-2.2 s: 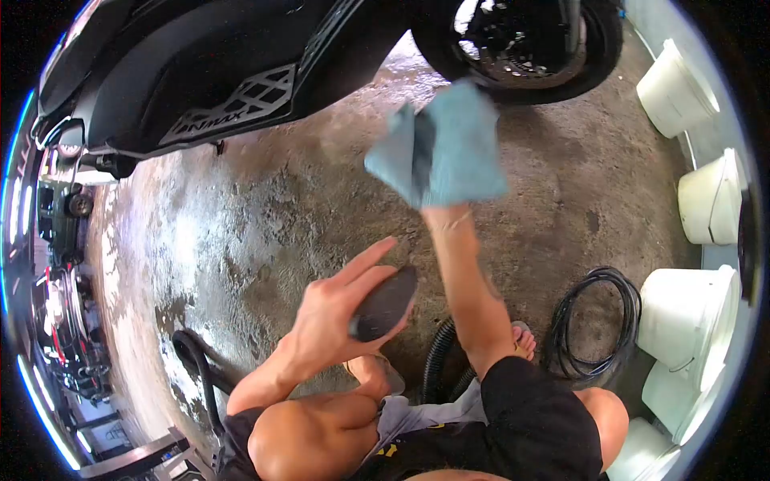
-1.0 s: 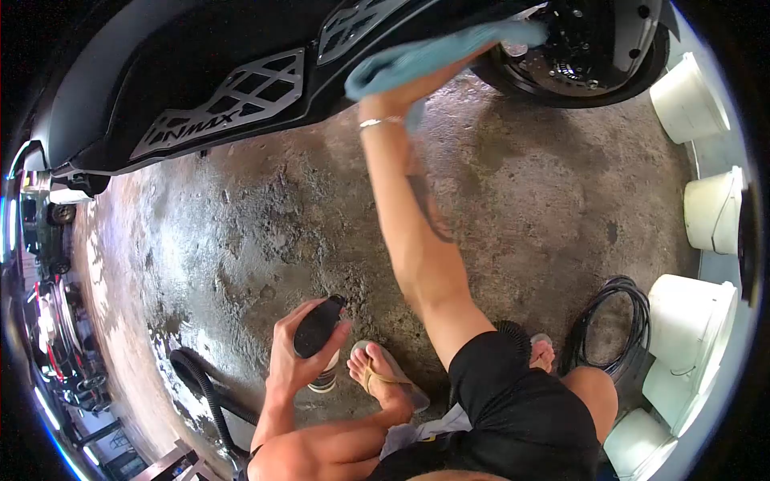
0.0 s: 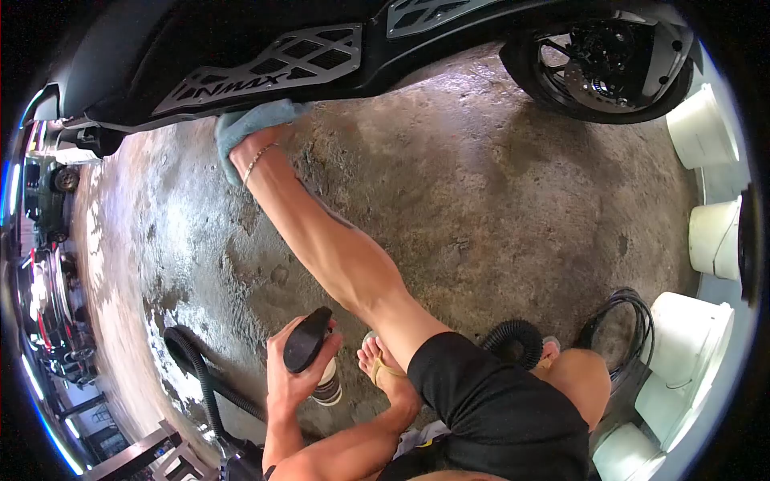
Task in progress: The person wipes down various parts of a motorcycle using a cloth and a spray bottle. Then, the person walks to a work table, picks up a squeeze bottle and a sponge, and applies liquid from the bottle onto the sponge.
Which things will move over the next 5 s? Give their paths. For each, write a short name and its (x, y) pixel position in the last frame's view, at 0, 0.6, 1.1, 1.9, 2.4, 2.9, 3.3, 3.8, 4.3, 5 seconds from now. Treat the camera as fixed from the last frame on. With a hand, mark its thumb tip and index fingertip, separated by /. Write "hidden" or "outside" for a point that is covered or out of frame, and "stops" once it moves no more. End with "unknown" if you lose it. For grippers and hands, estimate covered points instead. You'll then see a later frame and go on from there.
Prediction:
light blue microfiber cloth: (253, 123) (543, 232) (508, 200) (390, 182) (382, 82) hidden (100, 72) hidden hidden hidden
spray bottle with black trigger head: (318, 358) (381, 375) (654, 401) (173, 211) (164, 81) (92, 239) (131, 266) (174, 270) (166, 255) (172, 248)
left hand: (337, 341)/(329, 327) (406, 338)/(402, 316) (687, 324)/(681, 285) (184, 94)/(195, 75) outside/(156, 2) (77, 200)/(85, 194) (116, 234)/(120, 231) (165, 241)/(163, 243) (159, 231)/(156, 234) (165, 224)/(164, 225)
right hand: (328, 238)/(341, 213) (552, 194)/(522, 177) (504, 179)/(478, 176) (455, 144)/(430, 131) (449, 9)/(433, 21) unknown

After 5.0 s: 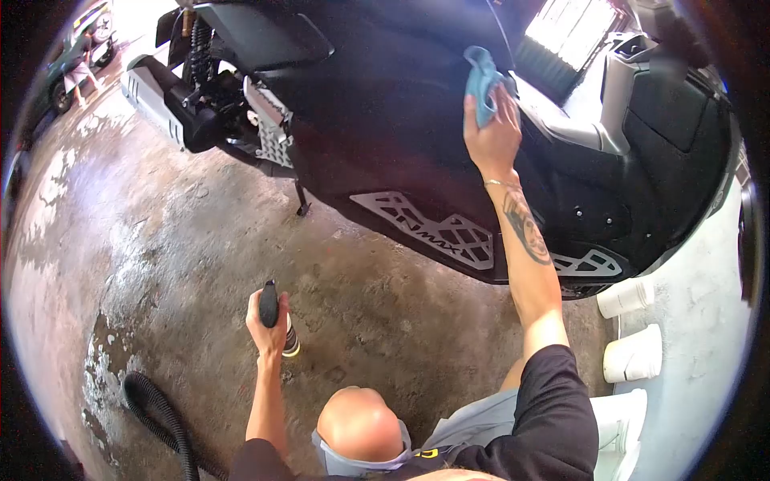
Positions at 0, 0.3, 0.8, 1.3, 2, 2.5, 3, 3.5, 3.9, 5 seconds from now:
light blue microfiber cloth: (485, 88) (380, 69) (404, 137) (518, 153) (444, 107) (355, 120) (555, 186) (621, 214) (616, 211) (579, 207)
spray bottle with black trigger head: (280, 322) (281, 327) (277, 296) (374, 203) (262, 316) (291, 317) (307, 320) stops
left hand: (283, 296)/(272, 294) (290, 307)/(275, 299) (294, 272)/(280, 261) (407, 152)/(388, 148) (267, 293)/(255, 290) (295, 298)/(279, 293) (307, 302)/(295, 293) (300, 302)/(293, 293) stops
right hand: (459, 98)/(487, 82) (344, 102)/(365, 57) (416, 159)/(382, 135) (477, 159)/(511, 133) (409, 135)/(406, 95) (350, 154)/(328, 122) (512, 173)/(546, 164) (598, 198)/(624, 213) (585, 196)/(613, 207) (566, 202)/(590, 205)

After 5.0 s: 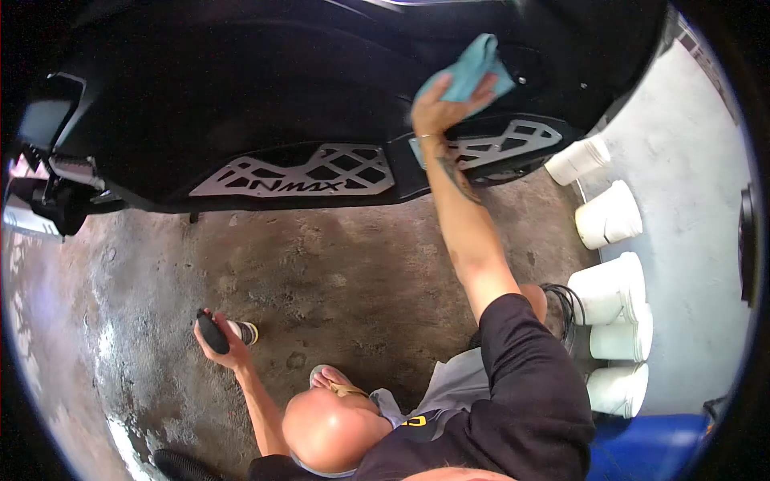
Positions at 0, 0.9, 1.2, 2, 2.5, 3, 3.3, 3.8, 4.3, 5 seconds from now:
light blue microfiber cloth: (472, 75) (359, 28) (397, 38) (103, 119) (327, 202) (177, 34) (128, 51) (296, 27) (118, 114) (76, 130)
spray bottle with black trigger head: (227, 332) (228, 331) (224, 338) (218, 348) (221, 344) (219, 340) (221, 339) (220, 343) stops
left hand: (216, 318)/(203, 313) (215, 316)/(205, 313) (214, 323)/(202, 321) (217, 329)/(198, 333) (221, 327)/(205, 329) (221, 324)/(206, 325) (221, 323)/(206, 321) (218, 327)/(206, 326) stops
right hand: (449, 75)/(487, 69) (316, 62)/(355, 13) (339, 53)/(384, 19) (133, 142)/(78, 151) (310, 151)/(323, 142) (146, 79)/(156, 15) (109, 96)/(111, 34) (255, 64)/(280, 2) (131, 160)/(92, 164) (78, 166)/(47, 166)

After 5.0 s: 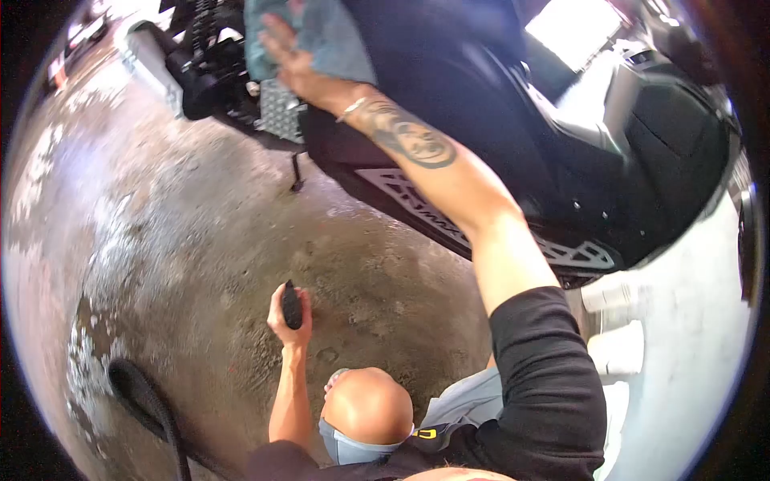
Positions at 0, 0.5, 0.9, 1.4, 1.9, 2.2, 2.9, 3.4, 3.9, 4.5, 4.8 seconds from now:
light blue microfiber cloth: (310, 42) (533, 162) (603, 220) (603, 209) (447, 55) (382, 25) (411, 52) (477, 124) (598, 222) (446, 142) (334, 39)
spray bottle with black trigger head: (292, 308) (302, 303) (300, 302) (297, 302) (293, 302) (296, 312) (303, 311) (305, 311) (314, 315) (319, 451) outside
left hand: (301, 294)/(286, 285) (299, 286)/(293, 279) (296, 283)/(288, 277) (294, 286)/(286, 278) (300, 290)/(288, 281) (305, 297)/(292, 288) (310, 298)/(296, 290) (306, 298)/(297, 290) (318, 300)/(307, 291) (318, 428)/(292, 430) outside
right hand: (284, 70)/(262, 40) (506, 162)/(528, 141) (591, 193)/(613, 195) (588, 185)/(612, 186) (389, 51)/(417, 13) (336, 56)/(354, 9) (358, 65)/(373, 22) (442, 146)/(449, 116) (590, 197)/(610, 198) (497, 128)/(471, 120) outside/(233, 32)

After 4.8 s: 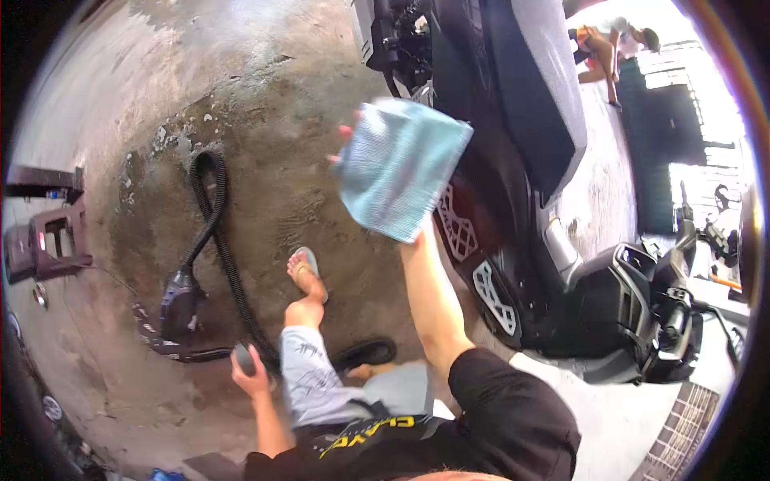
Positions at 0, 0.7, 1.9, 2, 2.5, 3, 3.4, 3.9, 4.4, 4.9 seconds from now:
light blue microfiber cloth: (401, 166) (509, 208) outside outside hidden outside hidden hidden hidden hidden
spray bottle with black trigger head: (247, 361) (191, 305) (102, 79) (93, 39) (96, 25) (97, 18) hidden hidden hidden hidden
left hand: (251, 348)/(242, 348) (188, 255)/(180, 261) (97, 59)/(92, 78) (94, 27)/(88, 39) (149, 28)/(135, 47) unknown
right hand: (403, 137)/(376, 119) (539, 195)/(523, 199) outside outside unknown

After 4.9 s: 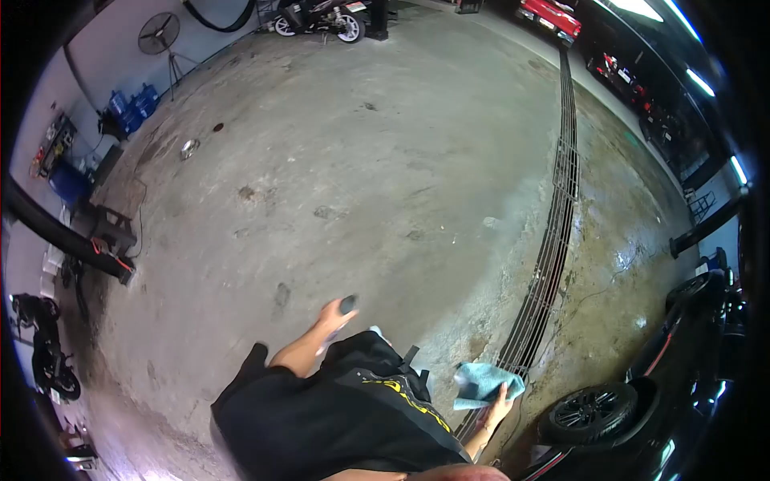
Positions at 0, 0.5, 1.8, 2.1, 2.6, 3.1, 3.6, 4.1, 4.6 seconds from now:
light blue microfiber cloth: (485, 385) (606, 277) (686, 228) (692, 236) (703, 240) (711, 246) (715, 243) (724, 256) (731, 278)
spray bottle with black trigger head: (337, 320) (483, 232) (631, 198) (683, 220) (701, 236) (709, 241) (714, 239) (722, 246) (729, 272)
left hand: (356, 315)/(345, 305) (498, 225)/(488, 221) (633, 203)/(631, 201) (683, 222)/(684, 223) (701, 238)/(701, 239) (709, 243)/(709, 243) (714, 241)/(714, 241) (722, 248)/(722, 248) (729, 272)/(728, 274)
right hand: (505, 384)/(507, 380) (622, 280)/(615, 276) (691, 231)/(689, 230) (695, 239)/(693, 240) (704, 238)/(703, 238) (711, 247)/(710, 247) (716, 246)/(716, 244) (726, 258)/(725, 258) (733, 277)/(733, 278)

